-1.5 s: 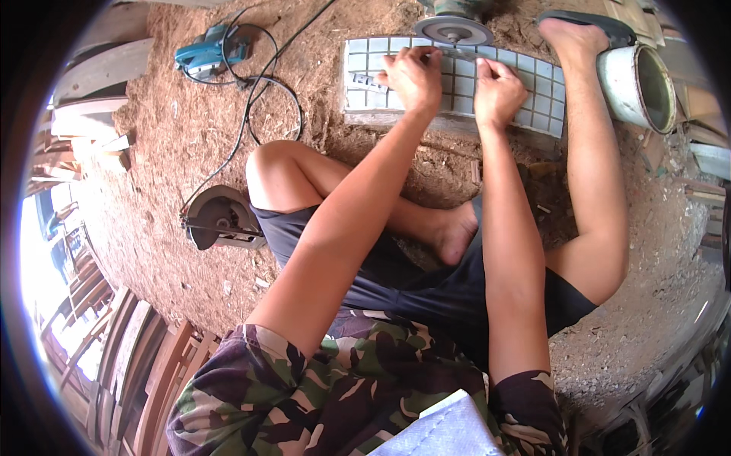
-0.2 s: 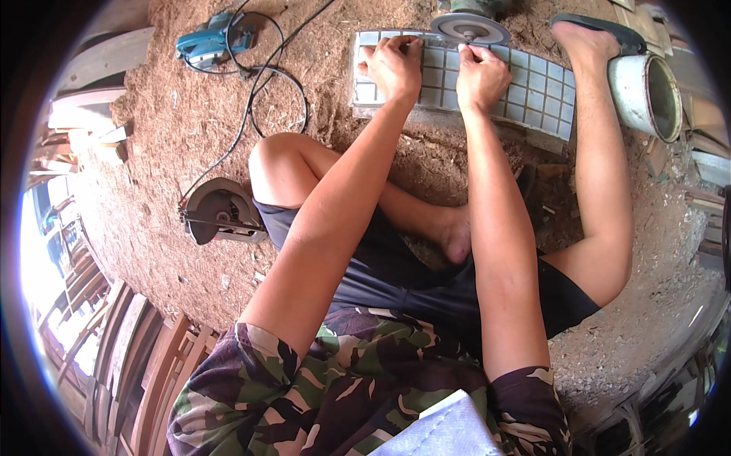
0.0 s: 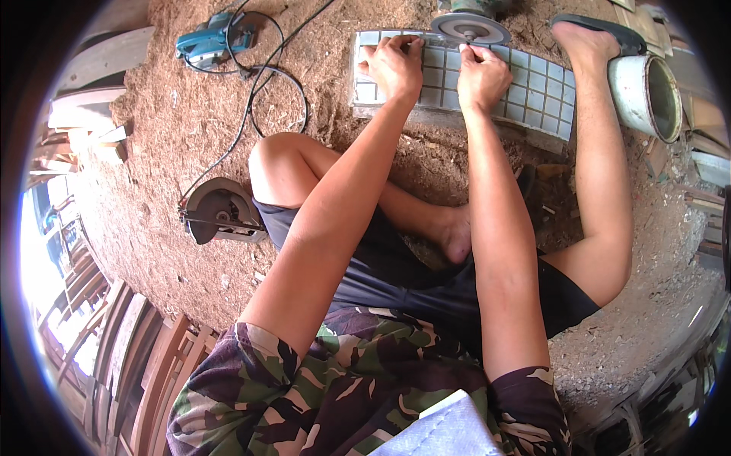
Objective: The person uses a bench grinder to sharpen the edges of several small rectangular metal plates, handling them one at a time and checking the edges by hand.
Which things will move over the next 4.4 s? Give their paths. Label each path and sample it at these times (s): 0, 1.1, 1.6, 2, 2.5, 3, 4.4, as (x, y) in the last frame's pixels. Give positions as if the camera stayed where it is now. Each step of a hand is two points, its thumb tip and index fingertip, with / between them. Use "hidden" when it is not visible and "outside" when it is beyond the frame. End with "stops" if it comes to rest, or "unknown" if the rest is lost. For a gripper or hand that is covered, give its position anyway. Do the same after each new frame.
small rectangular slotted metal plate: (440, 42) (449, 44) (453, 45) (460, 45) (467, 48) (473, 49) (493, 52)
left hand: (421, 42)/(414, 43) (429, 43)/(423, 44) (434, 42)/(426, 43) (440, 42)/(431, 43) (446, 45)/(441, 48) (451, 47)/(445, 49) (479, 51)/(468, 51)
right hand: (463, 47)/(469, 47) (473, 48)/(477, 50) (479, 49)/(481, 50) (484, 50)/(486, 52) (490, 50)/(494, 54) (496, 52)/(499, 55) (520, 64)/(523, 66)

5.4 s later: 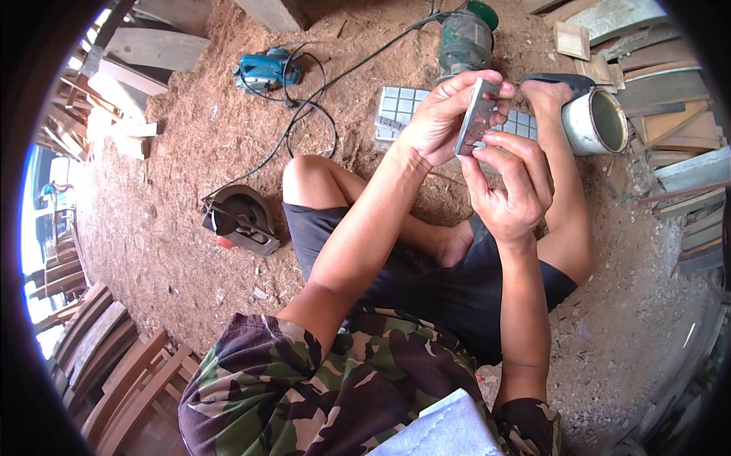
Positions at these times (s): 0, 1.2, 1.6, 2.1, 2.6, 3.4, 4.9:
small rectangular slotted metal plate: (476, 117) (507, 106) (525, 101) (604, 120) (577, 81) (494, 84) (438, 107)
left hand: (468, 87)/(492, 75) (487, 86)/(519, 66) (504, 94)/(527, 71) (481, 141)/(487, 135) (471, 143)/(475, 142) (454, 131)/(456, 134) (426, 106)/(418, 106)
right hand: (465, 153)/(483, 151) (496, 138)/(514, 137) (524, 128)/(546, 132) (605, 117)/(607, 114) (590, 73)/(590, 69) (509, 83)/(508, 78) (454, 104)/(456, 105)

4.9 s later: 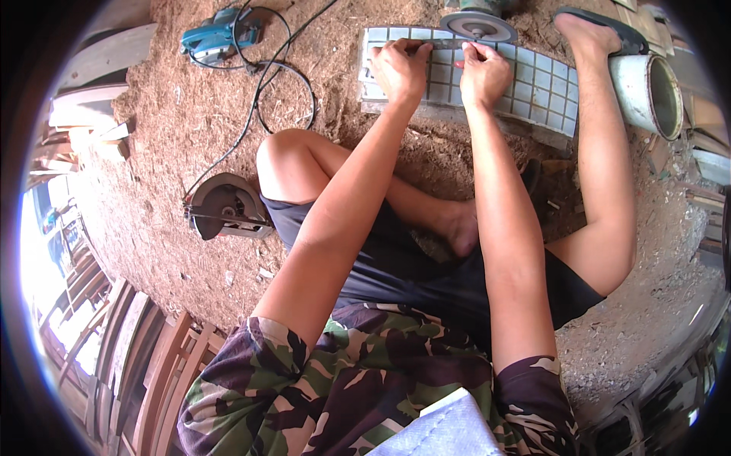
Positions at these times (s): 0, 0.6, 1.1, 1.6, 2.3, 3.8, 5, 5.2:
small rectangular slotted metal plate: (445, 47) (447, 44) (449, 39) (452, 40) (458, 41) (473, 43) (483, 45) (485, 45)
left hand: (428, 47)/(418, 46) (428, 45)/(420, 44) (430, 39)/(422, 39) (433, 38)/(424, 38) (440, 39)/(431, 40) (454, 42)/(446, 42) (464, 43)/(455, 43) (466, 44)/(457, 44)
right hand: (466, 43)/(469, 44) (471, 44)/(473, 44) (473, 44)/(474, 45) (476, 45)/(477, 44) (482, 45)/(484, 46) (496, 49)/(496, 50) (504, 51)/(506, 53) (505, 52)/(508, 54)

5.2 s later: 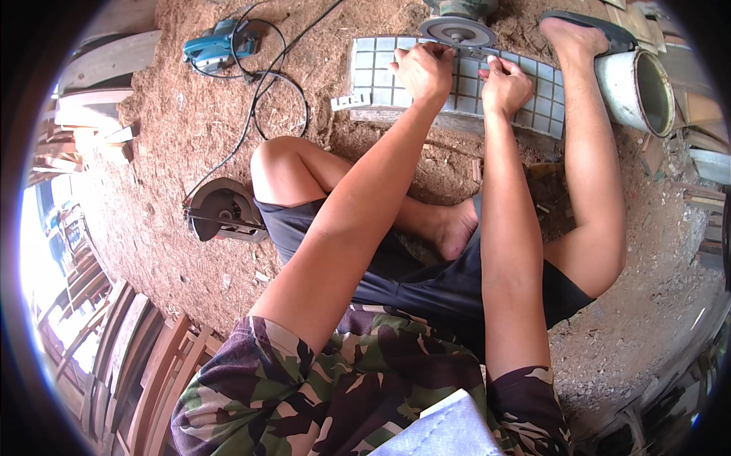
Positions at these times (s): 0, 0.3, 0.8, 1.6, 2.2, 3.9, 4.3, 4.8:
small rectangular slotted metal plate: (471, 51) (473, 52) (480, 59) (435, 50) (438, 48) (453, 50) (458, 52) (463, 53)
left hand: (452, 51)/(444, 51) (454, 51)/(446, 51) (463, 55)/(455, 53) (418, 53)/(410, 54) (420, 48)/(412, 48) (435, 47)/(425, 49) (439, 47)/(431, 49) (444, 49)/(436, 53)
right hand: (490, 57)/(494, 59) (492, 57)/(496, 59) (501, 70)/(501, 69) (458, 51)/(460, 51) (461, 51)/(462, 51) (475, 53)/(475, 54) (479, 54)/(480, 56) (486, 55)/(487, 57)

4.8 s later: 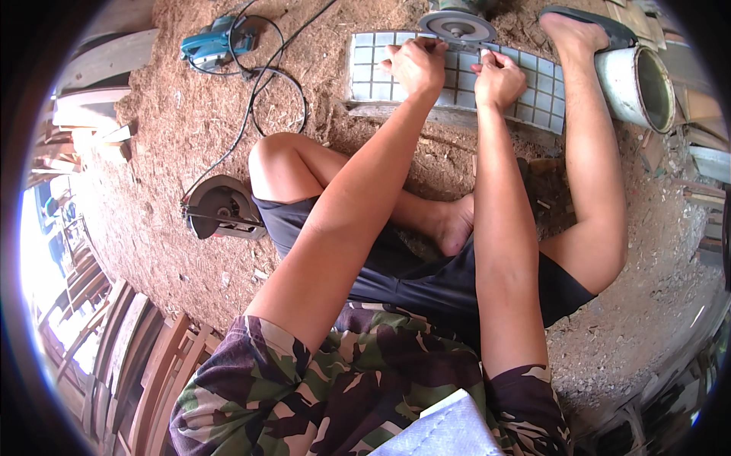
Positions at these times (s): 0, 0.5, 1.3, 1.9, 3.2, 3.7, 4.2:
small rectangular slotted metal plate: (463, 48) (468, 48) (478, 50) (524, 71) (494, 376) (479, 404) (484, 392)
left hand: (444, 45)/(435, 48) (449, 46)/(441, 49) (458, 48)/(448, 51) (514, 51)/(533, 35) unknown
right hand: (486, 51)/(486, 52) (490, 53)/(490, 55) (498, 57)/(498, 58) (508, 118)/(531, 121) (416, 370)/(463, 433) (415, 388)/outside (413, 393)/outside

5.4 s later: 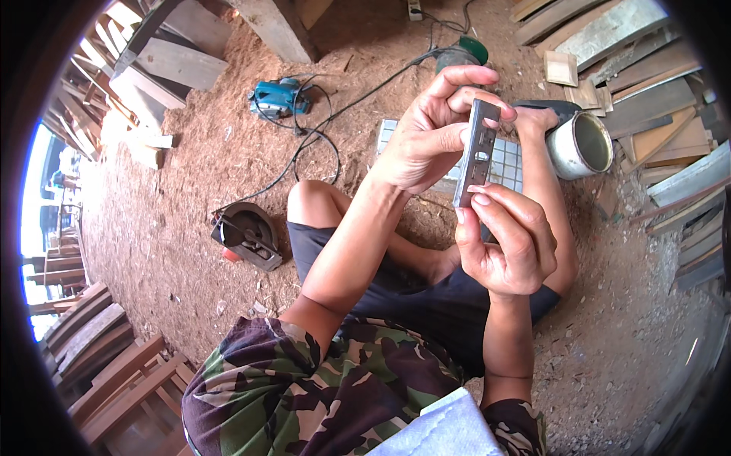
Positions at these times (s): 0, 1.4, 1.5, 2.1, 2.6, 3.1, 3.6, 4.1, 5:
small rectangular slotted metal plate: (476, 154) (513, 97) (511, 107) (509, 175) (504, 181) (504, 189) (509, 179) (452, 148) (442, 136)
left hand: (468, 130)/(483, 69) (406, 153)/(391, 123) (398, 149)/(373, 124) (393, 150)/(375, 145) (392, 143)/(376, 138) (388, 150)/(371, 143) (389, 145)/(374, 140) (439, 151)/(425, 142) (430, 138)/(421, 133)
right hand: (462, 205)/(479, 191) (528, 87)/(526, 91) (526, 100)/(523, 102) (522, 171)/(523, 176) (517, 176)/(516, 180) (517, 183)/(517, 186) (519, 175)/(518, 178) (466, 149)/(466, 147) (454, 140)/(456, 140)

